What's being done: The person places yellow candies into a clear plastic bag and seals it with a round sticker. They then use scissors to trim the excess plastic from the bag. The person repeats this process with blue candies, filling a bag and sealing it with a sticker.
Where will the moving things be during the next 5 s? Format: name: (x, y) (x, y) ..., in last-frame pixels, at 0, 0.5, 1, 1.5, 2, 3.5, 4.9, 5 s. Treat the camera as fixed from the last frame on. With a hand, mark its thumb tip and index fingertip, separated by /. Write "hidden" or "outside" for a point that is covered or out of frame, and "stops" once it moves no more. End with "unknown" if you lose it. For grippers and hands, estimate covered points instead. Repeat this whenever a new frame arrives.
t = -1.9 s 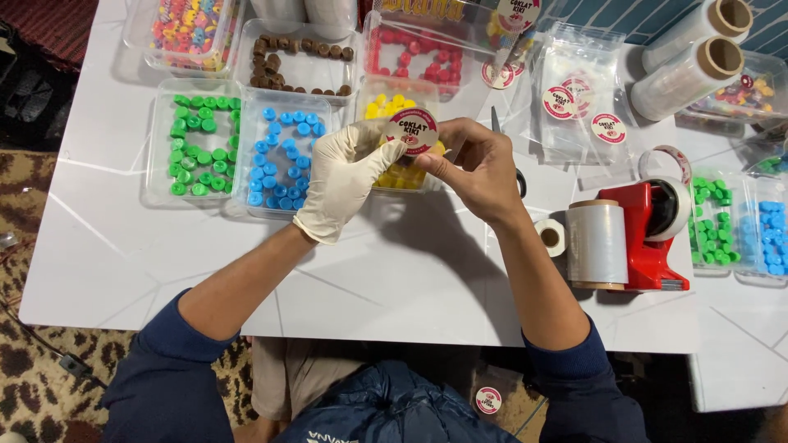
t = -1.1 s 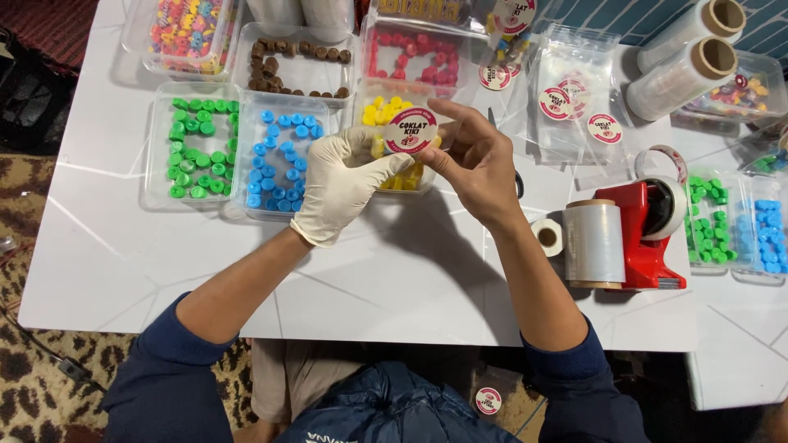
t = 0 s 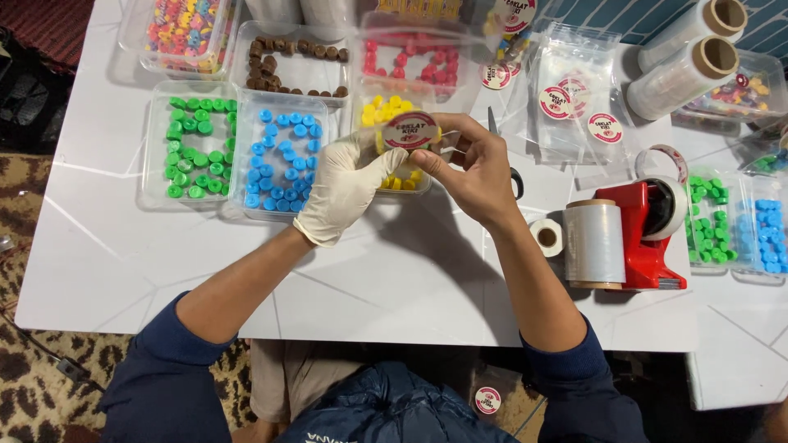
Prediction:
clear plastic candy bag with round sticker: (411, 108) (407, 97) (413, 106) (406, 102) (410, 95) (503, 96) (492, 96) (489, 98)
left hand: (430, 153)/(422, 135) (422, 149)/(416, 139) (427, 148)/(414, 121) (423, 150)/(409, 135) (391, 138)/(394, 104) (425, 193)/(427, 140) (404, 201)/(406, 188) (404, 200)/(407, 188)
right hand: (411, 154)/(423, 127) (409, 160)/(417, 136) (414, 155)/(429, 142) (408, 156)/(421, 124) (415, 151)/(428, 105) (471, 118)/(511, 96) (462, 124)/(485, 107) (460, 126)/(481, 108)

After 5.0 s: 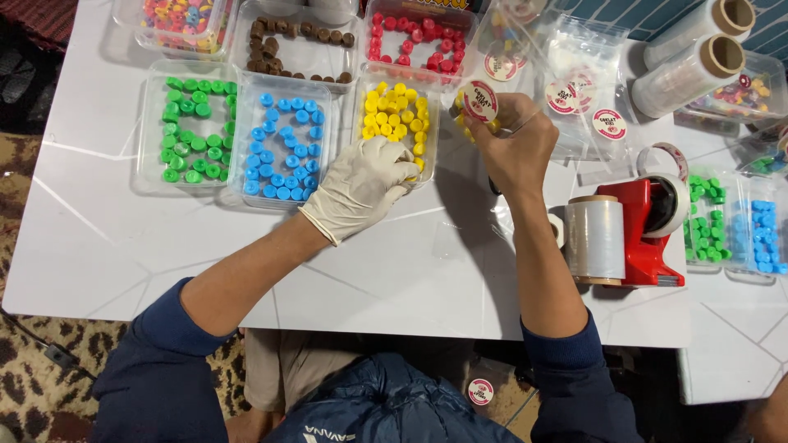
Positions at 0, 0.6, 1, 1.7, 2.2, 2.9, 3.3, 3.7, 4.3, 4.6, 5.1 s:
clear plastic candy bag with round sticker: (497, 89) (498, 89) (502, 85) (498, 81) (497, 81) (464, 104) (471, 124) (473, 116) (455, 105) (460, 110) (441, 107)
left hand: (406, 191)/(410, 178) (408, 189)/(412, 177) (407, 189)/(411, 178) (435, 192)/(430, 149) (436, 200)/(430, 145) (438, 157)/(428, 138) (434, 160)/(426, 143) (435, 158)/(429, 129) (425, 142)/(415, 125) (441, 154)/(429, 127) (434, 151)/(424, 124)
right hand: (467, 116)/(489, 98) (466, 117)/(486, 100) (469, 112)/(491, 96) (460, 111)/(476, 101) (461, 112)/(475, 100) (428, 158)/(438, 138) (428, 157)/(435, 130) (433, 152)/(444, 138) (427, 166)/(443, 135) (421, 157)/(440, 125) (425, 160)/(442, 139)

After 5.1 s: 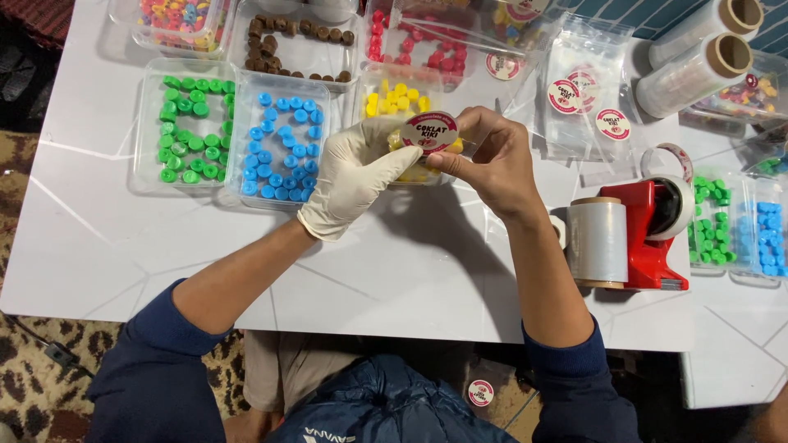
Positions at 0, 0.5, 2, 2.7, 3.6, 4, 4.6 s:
clear plastic candy bag with round sticker: (441, 108) (439, 106) (437, 105) (442, 108) (448, 113) (444, 108) (459, 121)
left hand: (433, 153)/(423, 125) (433, 148)/(420, 120) (426, 150)/(415, 116) (425, 152)/(415, 130) (430, 150)/(418, 122) (427, 149)/(412, 140) (426, 155)/(420, 134)
right hand: (424, 162)/(442, 140) (427, 154)/(441, 139) (427, 150)/(438, 135) (420, 162)/(434, 133) (423, 155)/(436, 138) (431, 148)/(439, 130) (425, 154)/(429, 128)

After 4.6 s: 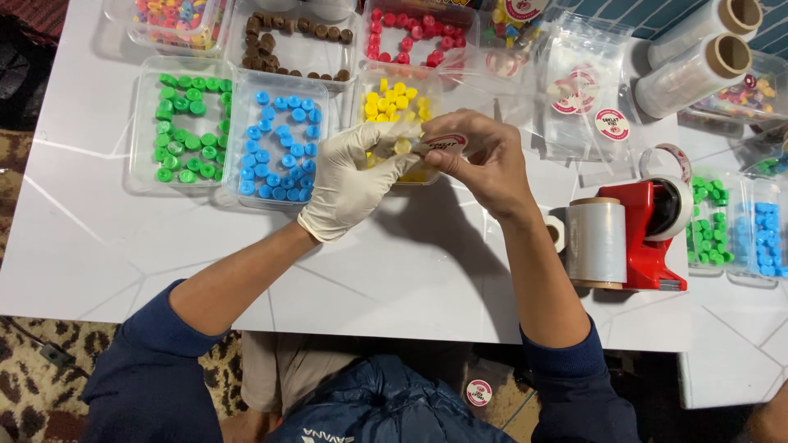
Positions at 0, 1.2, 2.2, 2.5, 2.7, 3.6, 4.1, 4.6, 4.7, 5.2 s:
clear plastic candy bag with round sticker: (458, 121) (451, 107) (444, 108) (448, 107) (447, 111) (449, 121) (450, 107) (444, 96) (453, 97) (498, 84)
left hand: (425, 155)/(419, 134) (433, 153)/(421, 123) (423, 140)/(412, 129) (417, 149)/(401, 137) (418, 139)/(409, 134) (391, 118)/(385, 80) (385, 114)/(369, 64) (400, 125)/(380, 96) (419, 141)/(392, 102) (418, 185)/(434, 153)
right hand: (424, 154)/(428, 128) (422, 147)/(438, 122) (415, 170)/(427, 126) (414, 164)/(426, 118) (418, 163)/(438, 97) (523, 87)/(545, 83) (503, 109)/(500, 117) (441, 146)/(469, 111) (443, 138)/(466, 131) (486, 115)/(504, 104)

